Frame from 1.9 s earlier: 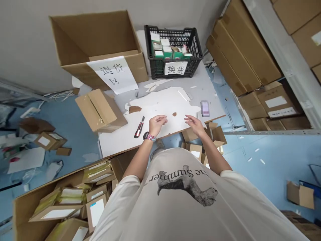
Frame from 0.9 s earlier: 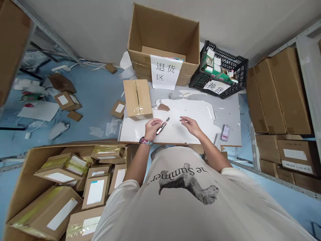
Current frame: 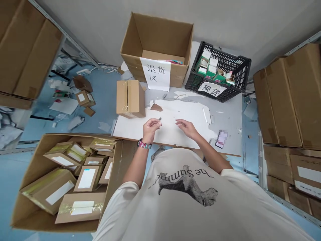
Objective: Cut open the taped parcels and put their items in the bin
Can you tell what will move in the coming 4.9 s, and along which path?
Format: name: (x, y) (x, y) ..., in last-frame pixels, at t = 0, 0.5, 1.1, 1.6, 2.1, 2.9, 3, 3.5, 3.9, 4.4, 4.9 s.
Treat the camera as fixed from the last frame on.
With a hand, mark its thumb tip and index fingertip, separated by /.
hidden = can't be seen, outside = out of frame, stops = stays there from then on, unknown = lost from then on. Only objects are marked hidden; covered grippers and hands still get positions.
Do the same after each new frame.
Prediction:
small taped cardboard parcel: (130, 99) (130, 99) (130, 99) (130, 99) (130, 99) (130, 99) (130, 99) (130, 100) (133, 99) (170, 101) (185, 120)
left hand: (162, 123)/(158, 122) (172, 128)/(168, 127) (156, 127)/(155, 128) (141, 134)/(143, 135) (137, 129)/(139, 128) (121, 115)/(125, 116) (121, 115)/(125, 116) (121, 110)/(120, 110) (121, 105)/(123, 104) (154, 110)/(156, 103) (172, 112)/(172, 108)
right hand: (176, 125)/(174, 122) (169, 127)/(171, 127) (161, 128)/(163, 128) (167, 130)/(169, 130) (160, 131)/(162, 131) (142, 118)/(143, 118) (141, 118)/(142, 118) (136, 108)/(143, 102) (135, 109)/(141, 104) (166, 121)/(176, 110) (190, 129)/(194, 125)

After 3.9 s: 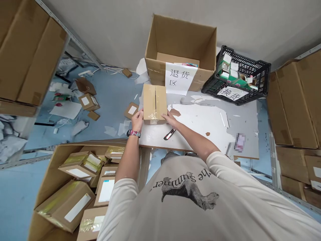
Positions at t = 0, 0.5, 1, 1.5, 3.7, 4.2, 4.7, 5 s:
small taped cardboard parcel: (154, 104) (196, 106) (205, 124) (203, 121) (205, 130) (216, 127) (208, 131) (201, 128)
left hand: (143, 110)/(144, 109) (182, 116)/(180, 108) (195, 117)/(192, 112) (196, 124)/(190, 117) (189, 128)/(187, 128) (217, 136)/(217, 128) (212, 138)/(211, 130) (189, 123)/(187, 120)
right hand: (160, 115)/(162, 109) (195, 127)/(201, 115) (214, 133)/(214, 129) (219, 124)/(217, 120) (222, 138)/(218, 136) unknown

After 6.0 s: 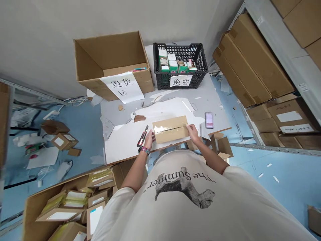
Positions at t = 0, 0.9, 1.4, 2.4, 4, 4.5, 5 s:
small taped cardboard parcel: (171, 129) (171, 126) (169, 124) (167, 119) stops
red and black utility knife: (143, 137) (143, 135) (142, 123) (184, 115) (163, 119) (178, 115) (192, 112)
left hand: (152, 128)/(155, 132) (146, 136)/(143, 138) (148, 127)/(147, 125) (162, 130)/(150, 118) (156, 126)/(153, 123) stops
right hand: (187, 125)/(187, 126) (185, 124)/(186, 122) (182, 125)/(186, 118) (181, 117)/(181, 117) (167, 118)/(165, 119) (180, 114)/(179, 116) (196, 113)/(195, 113)

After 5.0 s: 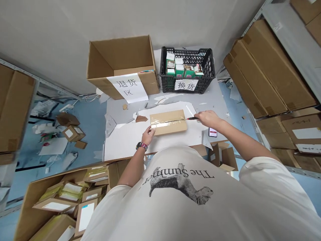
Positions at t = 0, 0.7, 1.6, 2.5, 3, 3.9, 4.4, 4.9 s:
red and black utility knife: (193, 118) (195, 120) (195, 122) (194, 125) (194, 128) (197, 125) (194, 125) (193, 123)
left hand: (154, 128)/(153, 126) (155, 129)/(153, 126) (177, 132)/(176, 121) (180, 131)/(178, 123) (178, 131)/(179, 123) (176, 123)/(178, 122) (177, 119)/(176, 110) (177, 117)/(175, 110)
right hand: (198, 119)/(197, 119) (205, 118)/(201, 120) (197, 127)/(197, 127) (198, 127)/(196, 127) (196, 129)/(194, 129) (197, 126)/(194, 122) stops

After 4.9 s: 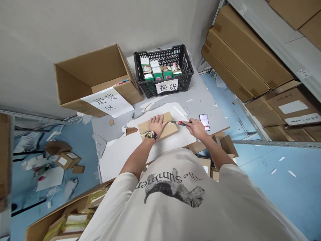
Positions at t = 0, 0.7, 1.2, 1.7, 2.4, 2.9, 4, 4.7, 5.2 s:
red and black utility knife: (183, 123) (183, 124) (182, 120) (182, 119) (185, 118) (173, 120) (141, 142) (135, 145) (124, 148)
left hand: (166, 122)/(163, 115) (167, 121)/(163, 115) (166, 121)/(163, 114) (167, 122)/(163, 115) (166, 125)/(166, 117) (173, 125)/(174, 121) (140, 142)/(142, 139) (136, 145)/(137, 141) (123, 146)/(125, 144)
right hand: (188, 127)/(183, 122) (186, 128)/(181, 121) (185, 125)/(181, 119) (186, 122)/(180, 117) (192, 121)/(188, 115) (174, 126)/(174, 118) (150, 144)/(153, 132) (153, 144)/(151, 131) (155, 132)/(150, 128)

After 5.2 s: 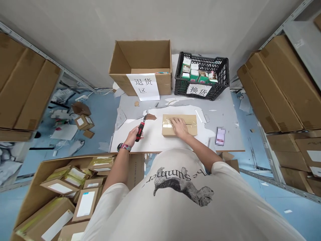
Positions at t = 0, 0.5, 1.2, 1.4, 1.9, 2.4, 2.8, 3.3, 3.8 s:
red and black utility knife: (140, 129) (152, 130) (152, 129) (150, 127) (150, 124) (141, 120) (144, 121) (148, 130) hidden
left hand: (141, 126)/(142, 125) (154, 133)/(153, 127) (152, 131)/(154, 126) (151, 130)/(153, 124) (151, 126)/(152, 122) (141, 122)/(142, 117) (146, 122)/(147, 121) (150, 133)/(147, 130) (165, 122)/(163, 123)
right hand: (172, 125)/(169, 120) (172, 124)/(170, 117) (171, 123)/(170, 117) (171, 122)/(170, 116) (168, 121)/(169, 115) (169, 121)/(169, 116) (175, 125)/(174, 118) (186, 129)/(186, 121) (190, 124)/(191, 120)

